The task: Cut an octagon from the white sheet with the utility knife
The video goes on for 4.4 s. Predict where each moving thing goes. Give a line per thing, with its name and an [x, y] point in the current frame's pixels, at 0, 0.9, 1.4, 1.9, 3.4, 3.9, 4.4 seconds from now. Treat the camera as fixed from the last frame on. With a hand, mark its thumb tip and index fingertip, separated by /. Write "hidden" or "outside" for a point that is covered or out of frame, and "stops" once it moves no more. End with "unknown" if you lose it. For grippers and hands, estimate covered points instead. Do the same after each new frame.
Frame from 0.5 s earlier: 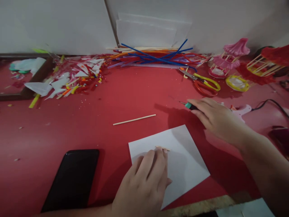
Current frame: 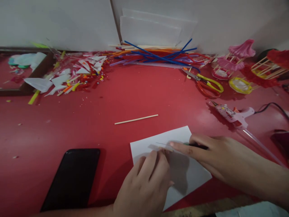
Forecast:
green and black utility knife: [192, 146] [194, 152] [196, 153] [198, 154] [211, 159] [196, 149] [194, 152]
left hand: [173, 177]/[169, 156] [163, 172]/[167, 157] [163, 173]/[168, 157] [166, 173]/[167, 157] [168, 174]/[169, 153] [171, 179]/[168, 157] [169, 177]/[169, 158]
right hand: [205, 153]/[172, 144] [212, 163]/[175, 148] [215, 164]/[177, 150] [219, 165]/[179, 150] [237, 177]/[191, 156] [213, 160]/[176, 146] [210, 163]/[175, 149]

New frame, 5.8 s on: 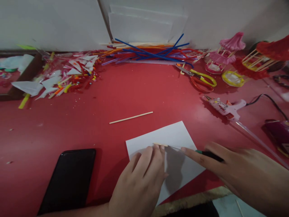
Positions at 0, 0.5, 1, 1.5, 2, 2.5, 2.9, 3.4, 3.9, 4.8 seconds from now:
white paper sheet: [169, 159] [169, 159] [169, 159] [169, 159] [169, 159] [169, 155] [170, 145] [172, 147] [168, 153] [166, 154]
green and black utility knife: [205, 154] [207, 155] [202, 133] [199, 116] [205, 121] stops
short wooden stick: [160, 145] [160, 145] [161, 148] [161, 151] [164, 146] [180, 140] [189, 143] [186, 132] [175, 133] [175, 135]
left hand: [164, 169]/[164, 150] [164, 168]/[165, 149] [161, 162]/[164, 151] [158, 150]/[158, 153] [160, 149]/[161, 148] [174, 189]/[158, 141] [160, 167]/[154, 146] [169, 170]/[169, 163] [166, 173]/[168, 153] [147, 139]/[143, 135]

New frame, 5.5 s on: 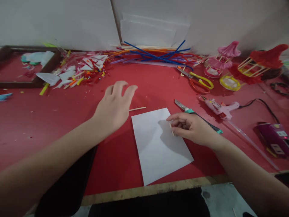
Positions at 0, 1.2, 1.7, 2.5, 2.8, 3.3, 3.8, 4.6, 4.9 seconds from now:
white paper sheet: [160, 143] [157, 142] [155, 144] stops
short wooden stick: [172, 130] [165, 131] [162, 131] [162, 134] [163, 134] [163, 134] stops
left hand: [132, 104]/[137, 95] [172, 168]/[172, 151] [159, 165]/[166, 162] [165, 159]/[169, 147] [168, 159]/[168, 147] [168, 158]/[167, 147] [169, 159]/[168, 146] [165, 159]/[169, 147] [165, 159]/[168, 147]
right hand: [173, 131]/[167, 125] [173, 135]/[171, 132] [168, 130]/[165, 130] [169, 134]/[165, 136] [174, 133]/[171, 128] [172, 133]/[170, 136] [171, 132]/[168, 135] [188, 114]/[189, 108] [189, 115]/[185, 106]

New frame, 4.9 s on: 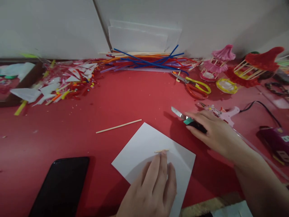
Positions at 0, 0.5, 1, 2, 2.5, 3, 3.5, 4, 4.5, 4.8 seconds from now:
green and black utility knife: [196, 125] [193, 142] [190, 144] [198, 143] [203, 144] [202, 122] [194, 125] [199, 129] stops
short wooden stick: [162, 151] [162, 151] [161, 151] [162, 152] [162, 152] [160, 158] [158, 164] [156, 171] [149, 162] [154, 158]
left hand: [168, 181]/[171, 166] [170, 181]/[171, 165] [170, 183]/[170, 167] [171, 182]/[171, 165] [171, 181]/[171, 166] [172, 181]/[172, 164] [186, 215]/[176, 177] outside/[160, 180] outside/[154, 172] [165, 210]/[160, 170]
right hand: [191, 126]/[185, 116] [195, 147]/[172, 147] [196, 148]/[171, 149] [204, 146]/[177, 148] [215, 145]/[183, 149] [201, 130]/[181, 123] [189, 134]/[175, 125] [178, 170]/[172, 149] [181, 198]/[175, 152] [178, 204]/[175, 157]

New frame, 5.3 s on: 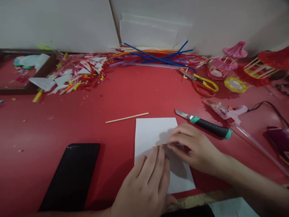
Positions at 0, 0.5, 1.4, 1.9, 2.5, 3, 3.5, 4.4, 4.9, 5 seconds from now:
green and black utility knife: [204, 124] [204, 124] [204, 124] [204, 124] [204, 124] [204, 124] [204, 124] [193, 126] [187, 136] [185, 138]
left hand: [179, 196]/[168, 160] [173, 189]/[167, 161] [172, 189]/[167, 162] [175, 189]/[169, 159] [174, 190]/[168, 162] [176, 192]/[168, 161] [174, 189]/[168, 160] [177, 193]/[167, 160] [177, 194]/[167, 160] [178, 195]/[167, 160]
right hand: [171, 145]/[169, 147] [169, 143]/[167, 145] [171, 144]/[170, 145] [170, 144]/[169, 146] [173, 144]/[170, 140] [169, 144]/[168, 144] [169, 142]/[165, 145] [191, 127]/[180, 120] unknown

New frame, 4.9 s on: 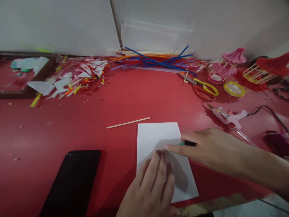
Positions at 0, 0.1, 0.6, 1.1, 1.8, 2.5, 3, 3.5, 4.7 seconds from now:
green and black utility knife: [189, 141] [188, 143] [187, 143] [189, 143] [197, 141] [200, 141] [209, 120] [197, 114] [200, 120]
left hand: [181, 202]/[170, 166] [182, 204]/[170, 166] [183, 204]/[170, 166] [182, 204]/[170, 166] [182, 205]/[170, 166] [179, 198]/[171, 165] [183, 209]/[171, 167] [165, 191]/[172, 183] [144, 120]/[142, 115]

